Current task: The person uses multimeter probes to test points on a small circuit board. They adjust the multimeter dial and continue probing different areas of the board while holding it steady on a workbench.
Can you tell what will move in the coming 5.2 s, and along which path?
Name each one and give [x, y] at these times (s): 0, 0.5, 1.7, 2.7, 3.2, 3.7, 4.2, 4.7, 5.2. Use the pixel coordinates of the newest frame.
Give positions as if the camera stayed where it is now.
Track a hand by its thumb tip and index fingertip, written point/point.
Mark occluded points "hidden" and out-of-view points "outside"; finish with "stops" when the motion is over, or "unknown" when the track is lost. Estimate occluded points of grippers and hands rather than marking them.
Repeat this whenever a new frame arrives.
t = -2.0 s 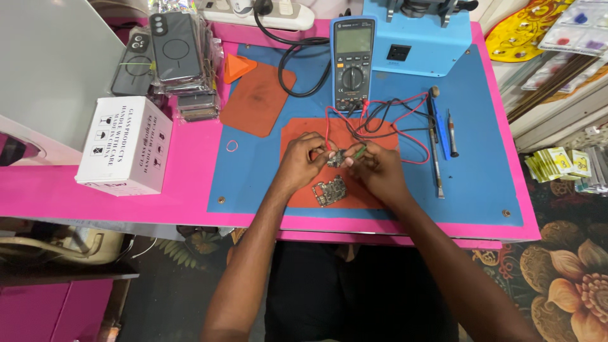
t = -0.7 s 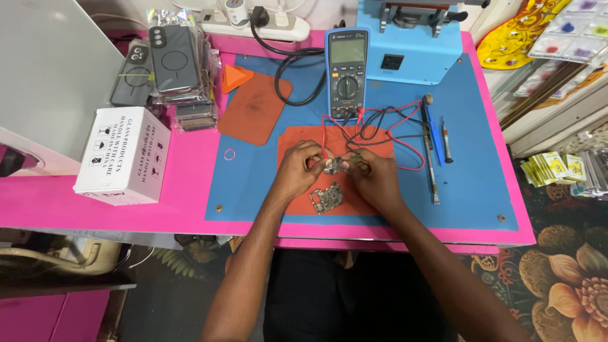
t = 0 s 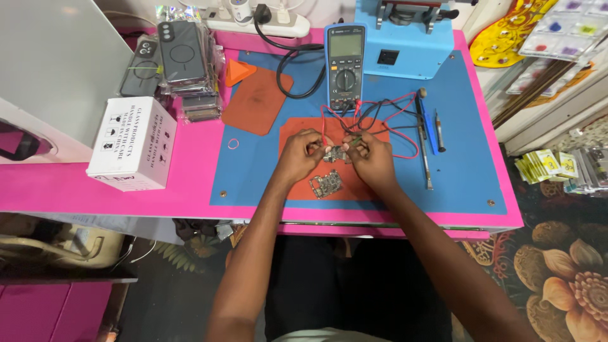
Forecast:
red multimeter probe: [322, 141] [326, 134] stops
green multimeter probe with black lead: [357, 143] [358, 135] [360, 124] [363, 126] [362, 126] [361, 128] stops
left hand: [329, 149]/[329, 143] [331, 145]/[327, 140] [332, 138]/[331, 137] [335, 139]/[334, 135] [334, 141]/[335, 135] [331, 142]/[334, 137] [330, 144]/[334, 139] [333, 143]/[335, 139] [328, 145]/[334, 140]
right hand: [345, 146]/[347, 141] [349, 138]/[347, 131] [351, 128]/[350, 124] [353, 131]/[352, 126] [353, 133]/[352, 127] stops

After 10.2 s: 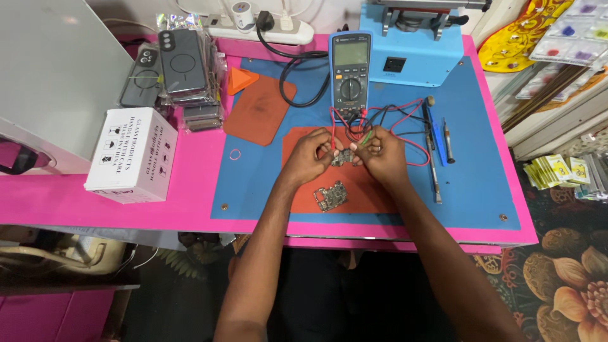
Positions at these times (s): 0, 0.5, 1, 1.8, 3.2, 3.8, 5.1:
red multimeter probe: [333, 143] [333, 143] [332, 143] [333, 142] [333, 142] [333, 143] [334, 123]
green multimeter probe with black lead: [365, 139] [365, 138] [364, 138] [365, 138] [365, 137] [364, 138] [372, 116]
left hand: [336, 153]/[339, 148] [336, 154]/[339, 148] [336, 154]/[338, 149] [335, 154]/[340, 147] [337, 153]/[340, 148] [335, 154]/[339, 148] [342, 132]/[342, 128]
right hand: [353, 145]/[364, 147] [353, 144]/[362, 145] [352, 144]/[363, 146] [352, 144]/[362, 146] [352, 144]/[362, 146] [353, 144]/[363, 146] [360, 122]/[366, 123]

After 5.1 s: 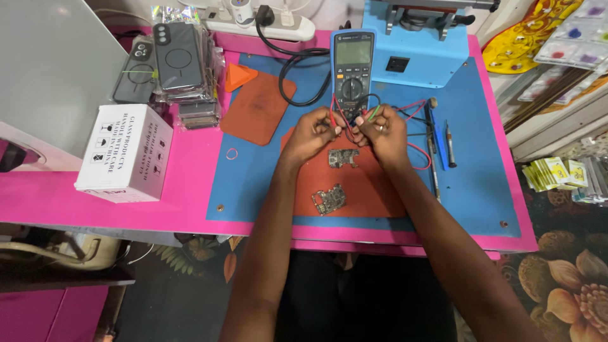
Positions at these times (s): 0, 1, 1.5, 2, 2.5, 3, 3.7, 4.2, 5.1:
red multimeter probe: [333, 120] [334, 129] [330, 128] [333, 134] [336, 138] stops
green multimeter probe with black lead: [371, 113] [370, 129] [368, 130] [366, 131] [365, 136] stops
left hand: [340, 129]/[341, 125] [336, 135]/[337, 133] [334, 134]/[334, 131] [336, 143]/[336, 142] [340, 149]/[331, 146] stops
right hand: [359, 119]/[365, 120] [357, 137]/[366, 139] [357, 133]/[364, 134] [354, 138]/[361, 137] [353, 141]/[361, 139] [355, 142]/[365, 143] [353, 141]/[360, 139] [353, 141]/[362, 141] [357, 143]/[365, 143]

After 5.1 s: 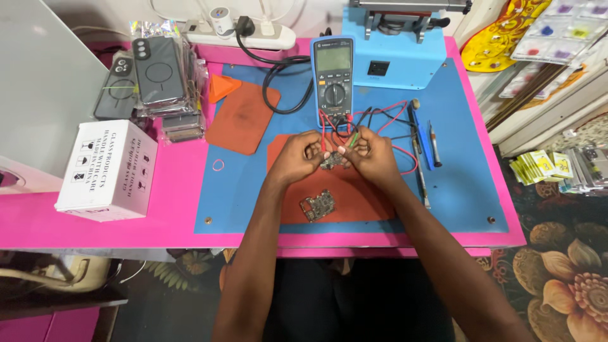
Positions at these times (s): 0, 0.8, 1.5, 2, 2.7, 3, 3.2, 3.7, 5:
green multimeter probe with black lead: [353, 140] [352, 138] [378, 124] [369, 145] [361, 148] [361, 151] [360, 154] [358, 156] [362, 150]
right hand: [342, 146]/[350, 146] [340, 144]/[349, 143] [374, 124]/[369, 131] [360, 149]/[361, 145] [350, 151]/[360, 145] [346, 154]/[360, 148] [345, 154]/[360, 152] [345, 155]/[359, 152] [348, 154]/[361, 146]

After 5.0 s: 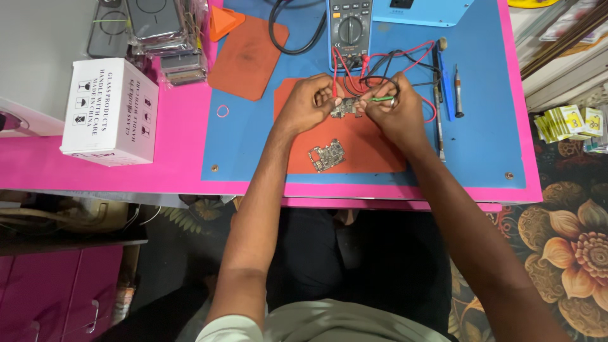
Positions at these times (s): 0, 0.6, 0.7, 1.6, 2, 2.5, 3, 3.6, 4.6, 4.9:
red multimeter probe: [334, 90] [336, 91] [336, 90] [334, 91] [330, 84] [287, 78] [282, 88] stops
green multimeter probe with black lead: [382, 99] [380, 101] [381, 101] [404, 91] [467, 71] [455, 74] [461, 104] stops
thin metal blade: hidden hidden hidden hidden [396, 110] [396, 110] [395, 110] hidden [355, 106] [355, 105]
left hand: [340, 101]/[331, 99] [339, 102]/[334, 98] [340, 101]/[333, 99] [340, 101]/[336, 98] [335, 95]/[335, 92] [291, 82]/[285, 46] [336, 110]/[339, 94] [339, 117]/[341, 92] stops
right hand: [365, 103]/[381, 95] [365, 101]/[382, 96] [365, 101]/[382, 97] [387, 89]/[407, 74] [455, 78]/[475, 60] [434, 107]/[419, 105] [399, 108]/[406, 106] [406, 98]/[404, 94] [359, 108]/[358, 102] [358, 108]/[358, 102]

